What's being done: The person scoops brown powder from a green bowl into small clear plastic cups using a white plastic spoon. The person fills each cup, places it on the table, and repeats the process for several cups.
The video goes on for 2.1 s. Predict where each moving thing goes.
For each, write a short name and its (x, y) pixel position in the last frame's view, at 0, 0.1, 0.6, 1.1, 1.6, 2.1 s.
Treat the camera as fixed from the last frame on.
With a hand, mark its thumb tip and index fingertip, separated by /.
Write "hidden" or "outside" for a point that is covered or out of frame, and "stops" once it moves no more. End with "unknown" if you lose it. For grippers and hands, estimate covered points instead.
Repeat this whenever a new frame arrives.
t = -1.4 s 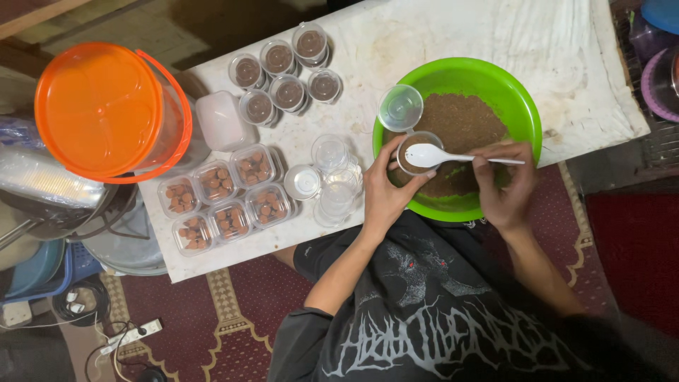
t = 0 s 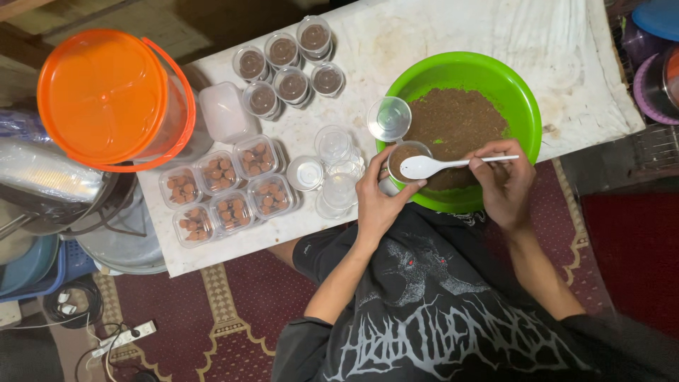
white plastic spoon: (452, 163) (453, 164) (450, 165) (441, 169) (487, 147) (467, 168)
clear plastic cup with hinged lid: (410, 163) (409, 164) (409, 164) (404, 169) (405, 177) (406, 188)
left hand: (425, 183)/(395, 143) (426, 183)/(395, 143) (425, 182)/(395, 144) (422, 186)/(389, 148) (421, 191)/(394, 158) (423, 202)/(397, 171)
right hand: (474, 159)/(480, 157) (474, 160)/(480, 158) (472, 160)/(478, 158) (462, 162)/(467, 160) (512, 147)/(520, 144) (477, 165)/(484, 167)

